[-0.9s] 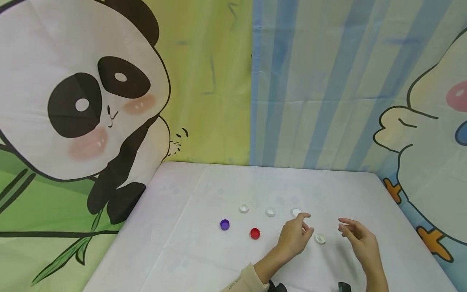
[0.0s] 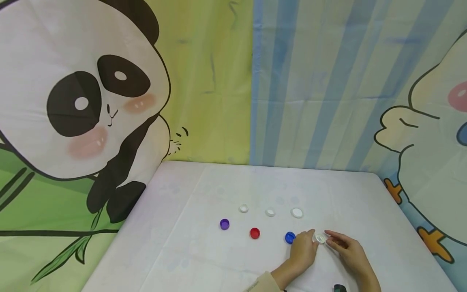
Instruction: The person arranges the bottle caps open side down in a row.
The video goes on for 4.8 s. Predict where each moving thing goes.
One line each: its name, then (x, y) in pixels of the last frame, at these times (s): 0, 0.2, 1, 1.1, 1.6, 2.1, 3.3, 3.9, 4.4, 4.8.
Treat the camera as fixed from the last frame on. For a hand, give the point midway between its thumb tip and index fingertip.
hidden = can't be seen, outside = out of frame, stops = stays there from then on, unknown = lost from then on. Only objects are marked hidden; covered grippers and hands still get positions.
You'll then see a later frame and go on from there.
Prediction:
white bottle cap: (320, 238) (320, 238) (321, 238) (321, 239) (321, 240) (325, 234) (319, 223) (317, 224) (315, 224) (314, 221)
left hand: (316, 237) (316, 238) (318, 240) (318, 240) (319, 241) (323, 237) (314, 224) (309, 223) stops
right hand: (326, 237) (324, 238) (323, 241) (323, 240) (323, 241) (327, 236) (324, 225) (321, 226) stops

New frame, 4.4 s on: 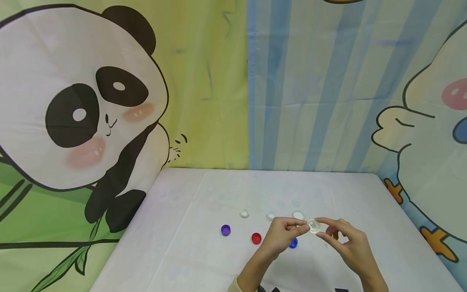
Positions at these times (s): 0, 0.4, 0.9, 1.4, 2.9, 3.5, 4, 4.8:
white bottle cap: (314, 226) (313, 222) (321, 232) (319, 233) (323, 235) (323, 244) stops
left hand: (308, 227) (310, 225) (316, 233) (315, 234) (322, 238) (322, 246) (322, 247) (300, 230)
right hand: (318, 228) (320, 225) (324, 230) (323, 232) (327, 238) (326, 245) (324, 247) (315, 233)

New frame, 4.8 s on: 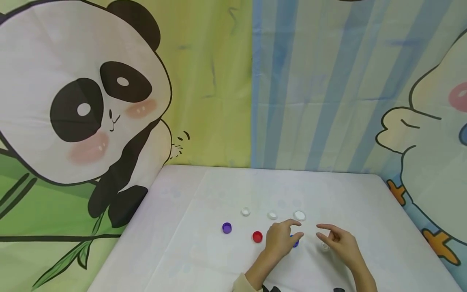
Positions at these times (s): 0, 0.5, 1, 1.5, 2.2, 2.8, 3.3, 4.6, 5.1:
blue bottle cap: (295, 243) (295, 243) (294, 240) (294, 236) (292, 227) (292, 228) (292, 228) (294, 232) (295, 233)
left hand: (302, 230) (291, 238) (292, 240) (293, 236) (289, 229) (288, 230) (285, 229) (288, 232) (289, 233)
right hand: (317, 233) (297, 242) (296, 242) (295, 238) (296, 230) stops

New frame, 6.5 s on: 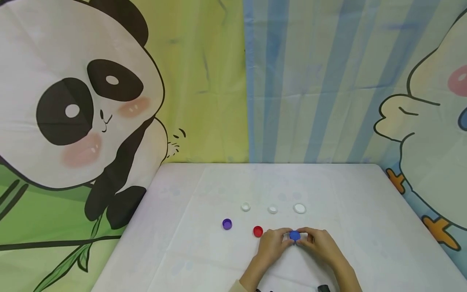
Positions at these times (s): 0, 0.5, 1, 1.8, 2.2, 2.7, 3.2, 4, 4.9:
red bottle cap: (258, 231) (258, 231) (258, 231) (259, 231) (260, 225) (265, 224) stops
left hand: (293, 236) (289, 237) (263, 225) (256, 232) (258, 226) (261, 227) stops
right hand: (296, 238) (297, 237) (272, 230) (260, 233) (261, 228) (267, 228) stops

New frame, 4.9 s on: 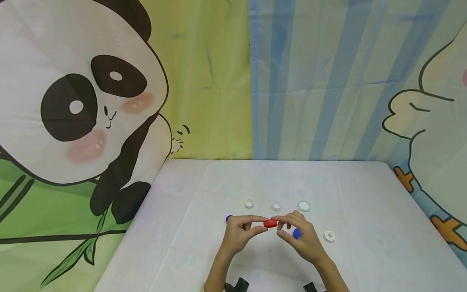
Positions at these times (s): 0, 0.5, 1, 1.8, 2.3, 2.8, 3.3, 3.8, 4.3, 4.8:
red bottle cap: (270, 223) (275, 228) (272, 225) (263, 226) (262, 231) (262, 231) (264, 235) stops
left hand: (265, 226) (269, 231) (266, 228) (260, 229) (259, 232) (260, 232) (239, 221) (226, 220) (228, 221) (232, 215)
right hand: (274, 227) (275, 231) (272, 230) (263, 231) (262, 234) (262, 234) (256, 225) (236, 222) (232, 221) (236, 215)

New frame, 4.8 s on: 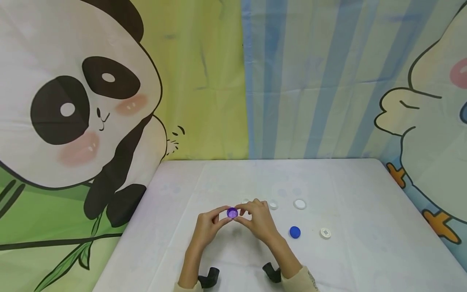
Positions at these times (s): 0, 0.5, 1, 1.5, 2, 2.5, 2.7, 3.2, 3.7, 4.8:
purple bottle cap: (232, 213) (248, 218) (256, 223) (259, 225) (259, 226) (261, 227) (262, 228) (261, 229) (261, 226) (228, 225)
left hand: (229, 215) (244, 220) (252, 225) (253, 223) (254, 227) (254, 229) (255, 230) (255, 231) (255, 229) (223, 226)
right hand: (232, 215) (249, 221) (257, 226) (260, 228) (261, 228) (264, 229) (264, 229) (263, 230) (262, 229) (227, 228)

